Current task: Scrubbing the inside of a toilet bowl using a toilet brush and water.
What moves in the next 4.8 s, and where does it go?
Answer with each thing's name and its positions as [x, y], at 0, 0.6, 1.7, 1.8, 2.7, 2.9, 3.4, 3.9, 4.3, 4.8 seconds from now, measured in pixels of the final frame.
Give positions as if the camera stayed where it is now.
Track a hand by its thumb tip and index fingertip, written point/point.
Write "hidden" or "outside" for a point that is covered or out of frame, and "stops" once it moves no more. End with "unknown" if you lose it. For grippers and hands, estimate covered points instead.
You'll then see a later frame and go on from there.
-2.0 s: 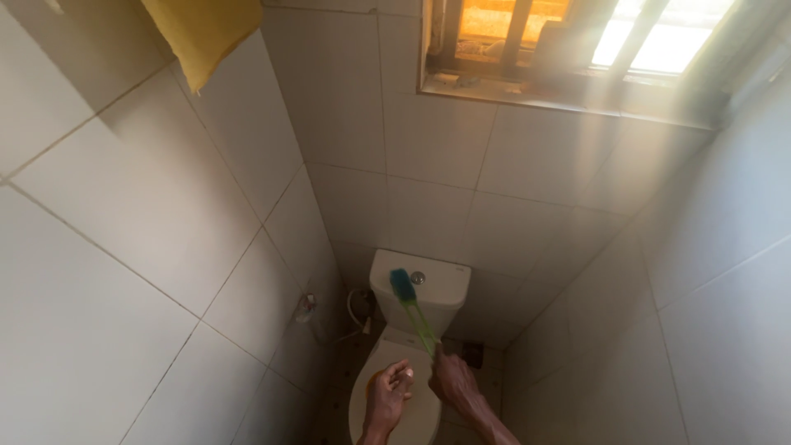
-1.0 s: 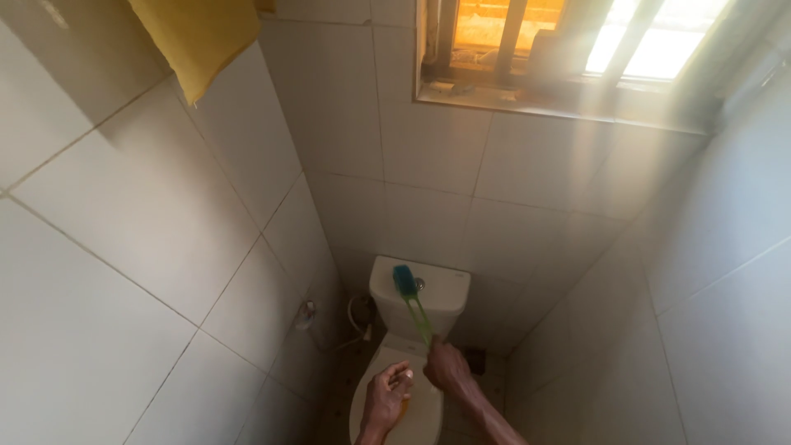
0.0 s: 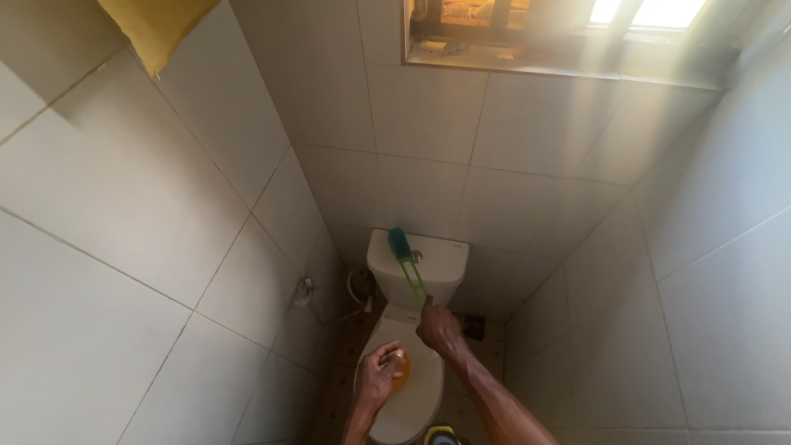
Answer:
green toilet brush with blue bristles: [408, 265] [411, 264] [405, 249] [396, 257] [413, 282] [407, 275] [426, 282] [426, 280] [408, 278] [404, 276]
left hand: [401, 348]/[394, 343] [392, 351]/[388, 346] [405, 345]/[403, 337] [408, 342]/[406, 332] [403, 347]/[401, 336] [403, 353]/[401, 345] [418, 341]/[417, 332] [420, 339]/[419, 331] [415, 339]/[414, 329] [415, 336]/[413, 326]
right hand: [428, 324]/[433, 296] [431, 321]/[436, 294] [426, 304]/[432, 277] [423, 307]/[426, 281] [444, 338]/[445, 317] [439, 325]/[441, 319] [468, 341]/[460, 308] [475, 335]/[461, 302] [450, 333]/[448, 315] [440, 331]/[436, 297]

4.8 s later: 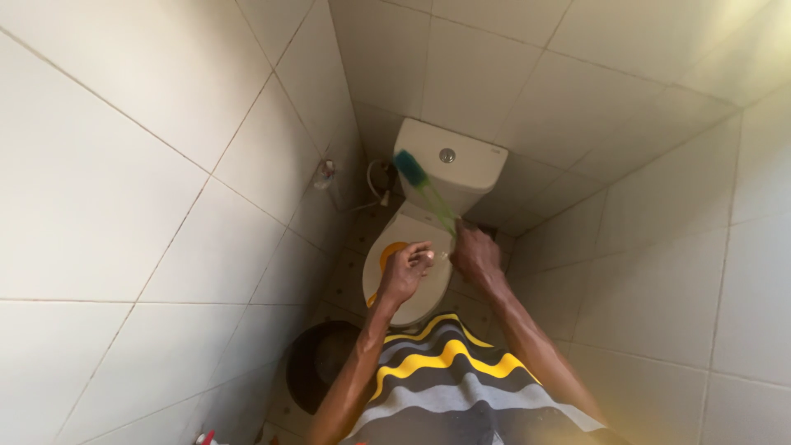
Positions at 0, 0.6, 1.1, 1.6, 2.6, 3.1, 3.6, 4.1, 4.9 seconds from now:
green toilet brush with blue bristles: [426, 189] [436, 189] [442, 179] [438, 169] [448, 189] [425, 170] [434, 154] [450, 168] [432, 169]
left hand: [432, 253]/[429, 243] [438, 255]/[434, 245] [447, 257]/[443, 246] [444, 254]/[441, 243] [431, 266]/[429, 256] [447, 315]/[443, 308] [457, 329]/[436, 317] [454, 328]/[440, 316] [433, 246]/[432, 238]
right hand: [454, 252]/[457, 217] [458, 243]/[462, 232] [458, 232]/[464, 223] [452, 226]/[457, 219] [471, 243]/[468, 230] [446, 224]/[451, 218] [449, 207]/[456, 199] [463, 218]/[469, 219] [448, 225]/[453, 215]

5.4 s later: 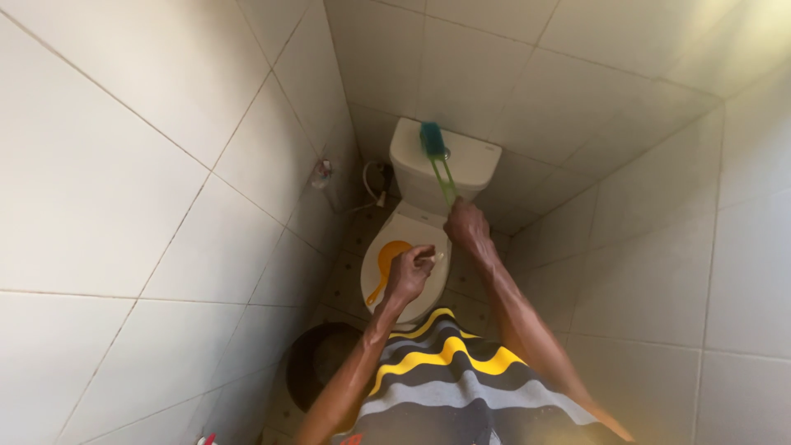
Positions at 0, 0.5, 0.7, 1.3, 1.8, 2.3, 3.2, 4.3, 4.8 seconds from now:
green toilet brush with blue bristles: [440, 162] [443, 167] [427, 156] [427, 188] [427, 186] [457, 180] [466, 188] [461, 174] [469, 170]
left hand: [434, 257]/[433, 248] [430, 260]/[430, 250] [431, 261]/[432, 251] [425, 263]/[422, 254] [441, 248]/[436, 238] [442, 250]/[435, 239] [452, 252]/[448, 240] [458, 254]/[454, 241] [460, 253]/[455, 243]
right hand: [453, 219]/[458, 213] [456, 227]/[458, 219] [441, 207]/[444, 202] [455, 241]/[454, 227] [446, 241]/[450, 229] [469, 229]/[472, 216] [474, 249]/[484, 229] [469, 231]/[480, 210] [474, 231]/[484, 213]

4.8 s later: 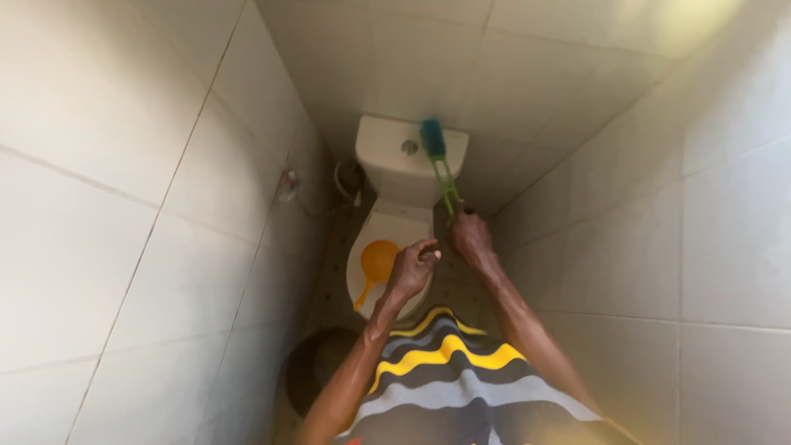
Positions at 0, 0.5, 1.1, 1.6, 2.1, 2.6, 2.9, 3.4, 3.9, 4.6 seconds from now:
green toilet brush with blue bristles: [440, 163] [444, 175] [433, 188] [442, 200] [441, 203] [441, 190] [436, 185] [435, 198] [443, 211] [433, 192]
left hand: [439, 253]/[434, 242] [439, 251]/[435, 240] [425, 263]/[420, 255] [424, 261]/[418, 252] [429, 261]/[423, 252] [432, 263]/[428, 250] [426, 264]/[420, 255] [425, 268]/[421, 261] [417, 263]/[412, 259] [420, 268]/[417, 267]
right hand: [454, 224]/[462, 205] [453, 236]/[464, 212] [443, 241]/[449, 225] [454, 261]/[460, 236] [456, 262]/[459, 238] [451, 243]/[454, 235] [444, 237]/[450, 237] [450, 257]/[456, 234] [451, 267]/[462, 243] [446, 244]/[448, 238]

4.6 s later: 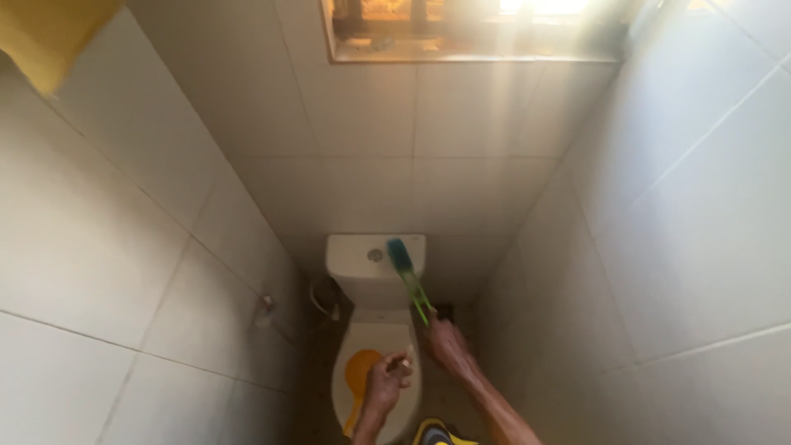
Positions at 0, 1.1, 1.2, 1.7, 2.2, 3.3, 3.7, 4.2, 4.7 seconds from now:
green toilet brush with blue bristles: [409, 277] [410, 286] [406, 273] [420, 288] [416, 290] [386, 261] [385, 283] [407, 271] [412, 262]
left hand: [406, 353]/[405, 353] [400, 345]/[399, 345] [404, 344]/[402, 342] [406, 344]/[402, 341] [416, 352]/[413, 344] [406, 345]/[405, 333] [386, 355]/[382, 345] [409, 348]/[406, 337] [414, 345]/[411, 334]
right hand: [430, 325]/[432, 318] [432, 331]/[430, 340] [424, 323]/[428, 314] [445, 325]/[441, 357] [439, 326]/[440, 355] [403, 313]/[407, 304] [425, 325]/[419, 313] [430, 317]/[433, 305] [436, 312]/[438, 301]

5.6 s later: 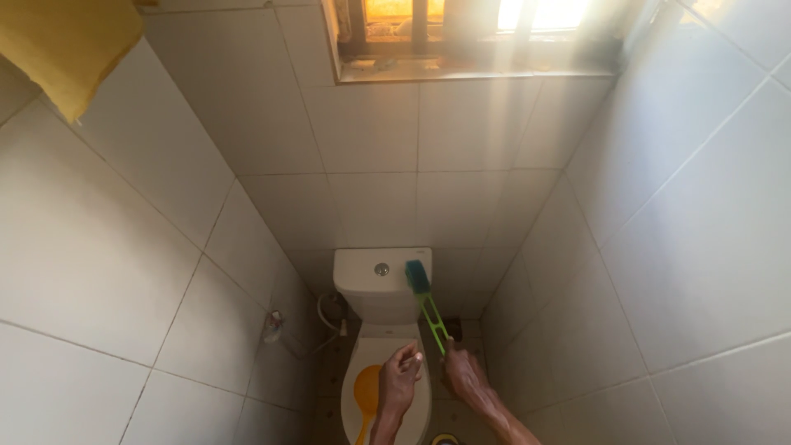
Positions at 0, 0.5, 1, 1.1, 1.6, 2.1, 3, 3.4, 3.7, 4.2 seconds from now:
green toilet brush with blue bristles: [425, 300] [420, 296] [423, 294] [427, 299] [422, 296] [417, 287] [413, 283] [419, 299] [412, 275] [428, 278]
right hand: [450, 342]/[444, 368] [441, 344]/[444, 333] [442, 336]/[443, 338] [453, 335]/[447, 361] [448, 332]/[446, 344] [442, 331]/[441, 325] [438, 329]/[439, 329] [448, 332]/[448, 354] [435, 324]/[438, 326] [445, 322]/[447, 333]

